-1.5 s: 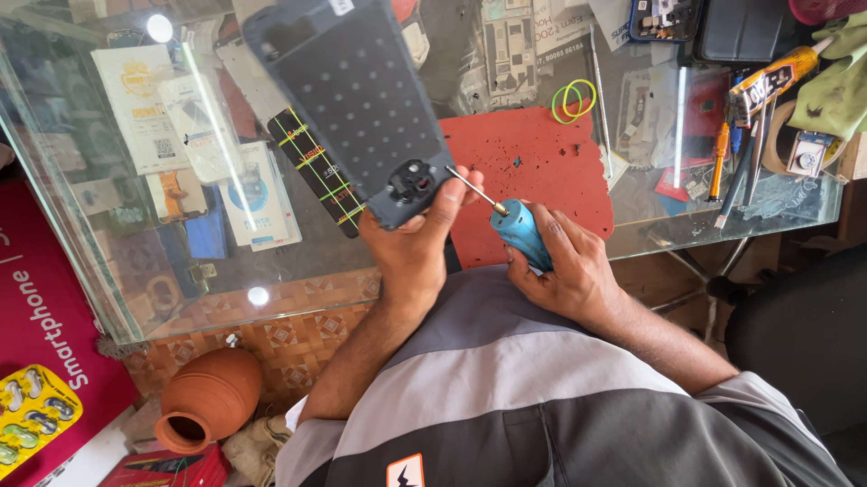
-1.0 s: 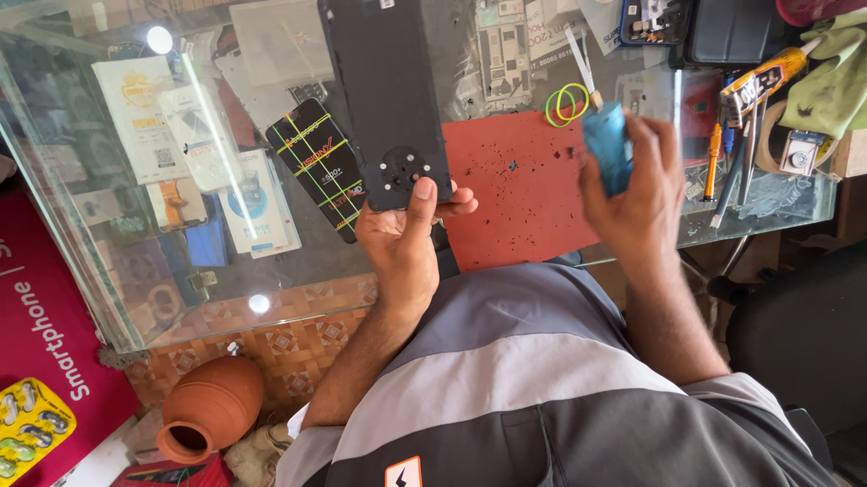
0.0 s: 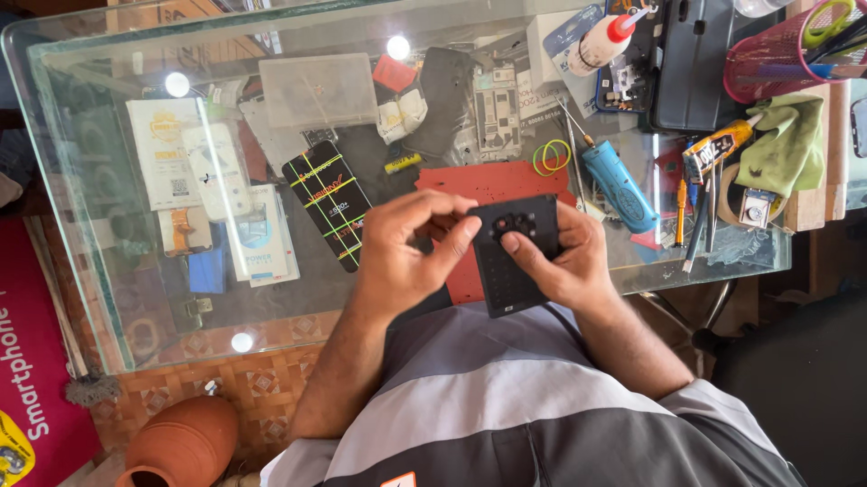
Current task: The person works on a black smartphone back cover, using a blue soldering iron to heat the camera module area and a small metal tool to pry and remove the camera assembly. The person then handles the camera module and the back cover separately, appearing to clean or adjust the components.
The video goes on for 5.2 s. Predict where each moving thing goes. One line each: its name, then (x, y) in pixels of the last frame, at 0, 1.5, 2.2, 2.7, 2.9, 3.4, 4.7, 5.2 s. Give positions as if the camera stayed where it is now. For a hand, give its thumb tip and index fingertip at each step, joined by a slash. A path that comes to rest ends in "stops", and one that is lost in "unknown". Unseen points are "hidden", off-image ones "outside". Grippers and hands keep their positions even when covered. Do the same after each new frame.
left hand: (473, 221)/(470, 210) (484, 232)/(479, 221) (478, 230)/(484, 222) (480, 229)/(474, 221) (475, 229)/(471, 223) (483, 223)/(474, 216) (484, 234)/(478, 219) (481, 241)/(477, 227)
right hand: (508, 238)/(507, 225) (510, 247)/(517, 242) (511, 247)/(517, 245) (505, 244)/(508, 232) (503, 246)/(508, 237) (508, 239)/(516, 235) (506, 246)/(513, 241) (507, 247)/(515, 243)

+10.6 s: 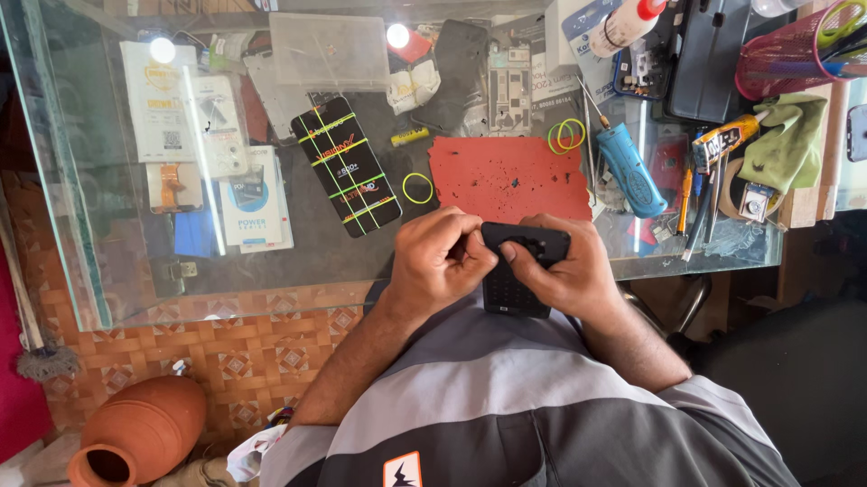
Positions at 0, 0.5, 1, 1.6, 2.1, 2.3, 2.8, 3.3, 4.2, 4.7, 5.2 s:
left hand: (483, 231)/(476, 229) (485, 226)/(476, 222) (478, 224)/(481, 224) (477, 222)/(474, 215) (467, 213)/(462, 223) (479, 220)/(475, 218) (481, 213)/(474, 215) (482, 223)/(477, 219) stops

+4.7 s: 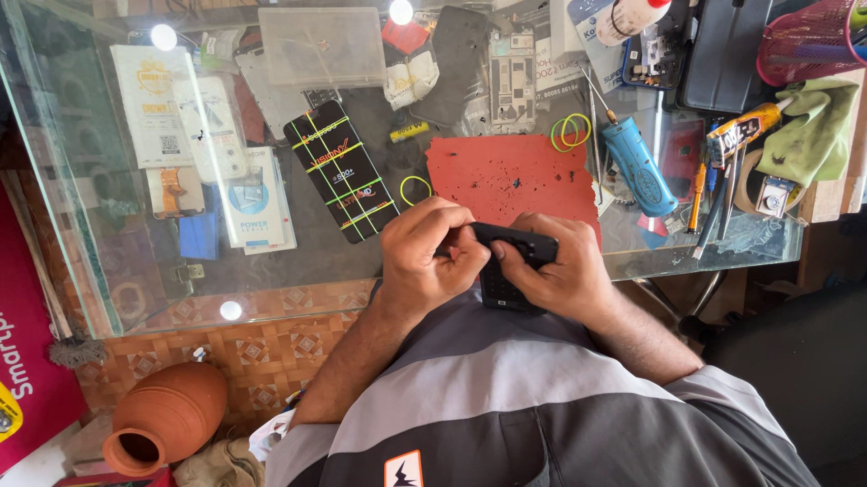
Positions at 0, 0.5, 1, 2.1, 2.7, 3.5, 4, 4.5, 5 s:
black smartphone back cover: (509, 268) (513, 266) (517, 263) (510, 260) (506, 252) (481, 236) (473, 239) (487, 248) (520, 239)
left hand: (468, 224)/(469, 221) (473, 225)/(466, 223) (466, 219)/(468, 218) (466, 215)/(463, 215) (483, 213)/(466, 201) (431, 192)/(421, 176) (427, 197)/(413, 180) (451, 219)/(438, 201) (508, 239)/(511, 216)
right hand: (499, 248)/(511, 244) (503, 242)/(514, 239) (517, 241)/(518, 241) (539, 238)/(512, 234) (527, 213)/(505, 208) (568, 209)/(520, 209) (555, 202)/(549, 217) (550, 215)/(552, 199) (525, 226)/(529, 206)

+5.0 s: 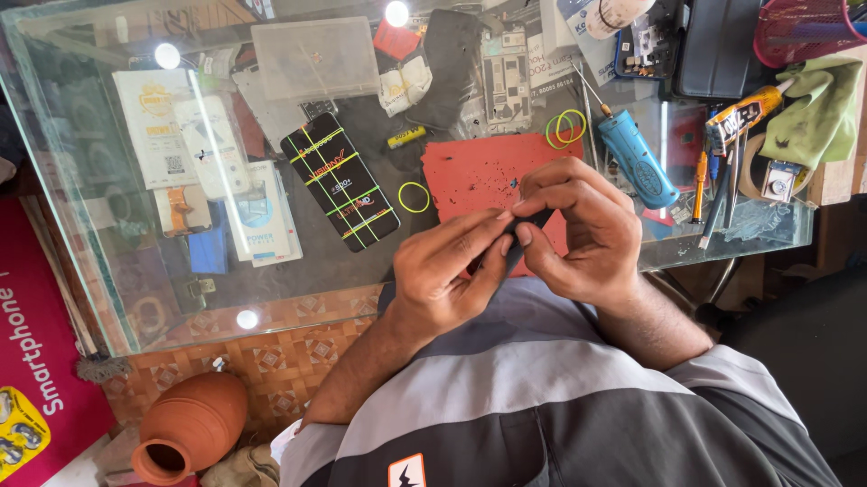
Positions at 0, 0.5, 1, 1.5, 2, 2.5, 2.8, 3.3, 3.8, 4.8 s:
black smartphone back cover: (515, 238) (524, 244) (533, 247) (502, 280) (492, 218) (499, 210) (497, 209) (501, 216) (506, 221) (498, 223)
left hand: (504, 238)/(504, 216) (513, 249)/(516, 230) (518, 253)/(524, 230) (514, 237)/(512, 217) (504, 189)/(501, 170) (520, 228)/(500, 172) (518, 226)/(498, 173) (501, 187)/(500, 162) (511, 175)/(501, 172) (510, 183)/(498, 172)
right hand: (520, 224)/(523, 204) (526, 229)/(536, 220) (544, 227)/(545, 226) (540, 224)/(546, 204) (529, 189)/(530, 180) (522, 187)/(511, 166) (521, 180)/(514, 158) (525, 190)/(530, 179) (523, 191)/(526, 178) (516, 199)/(523, 178)

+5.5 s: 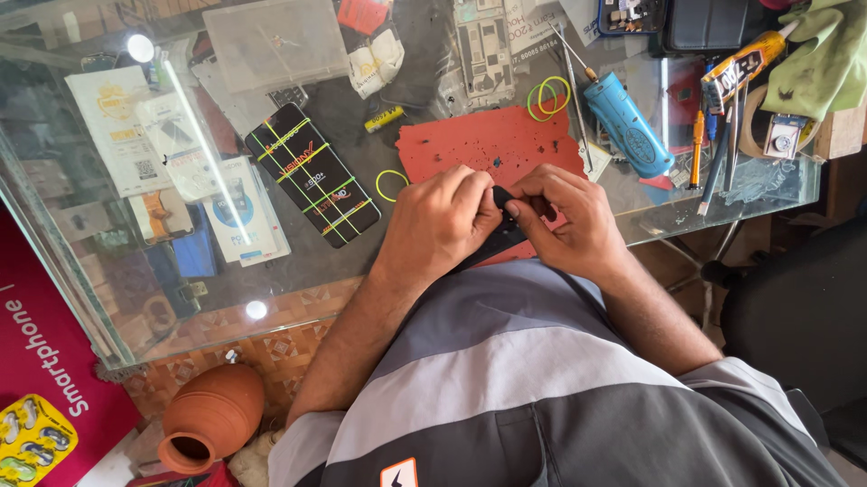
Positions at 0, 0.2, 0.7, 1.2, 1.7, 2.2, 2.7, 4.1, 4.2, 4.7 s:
black smartphone back cover: (496, 237) (499, 237) (506, 241) (536, 245) (543, 248) (545, 249) (540, 249) (539, 252) stops
left hand: (489, 191)/(482, 186) (489, 199)/(481, 194) (511, 221)/(506, 196) (520, 252)/(531, 237) (528, 262)/(534, 250) (529, 264)/(535, 248) (527, 261)/(532, 247) (529, 257)/(528, 244) (530, 258)/(528, 245) (522, 249)/(517, 239)
right hand: (511, 206)/(517, 196) (515, 208)/(521, 197) (531, 208)/(537, 197) (538, 235)/(548, 226) (550, 245)/(550, 241) (551, 245)/(554, 244) (553, 240)/(549, 243) (543, 242)/(550, 241) (544, 241)/(548, 242) (552, 236)/(543, 234)

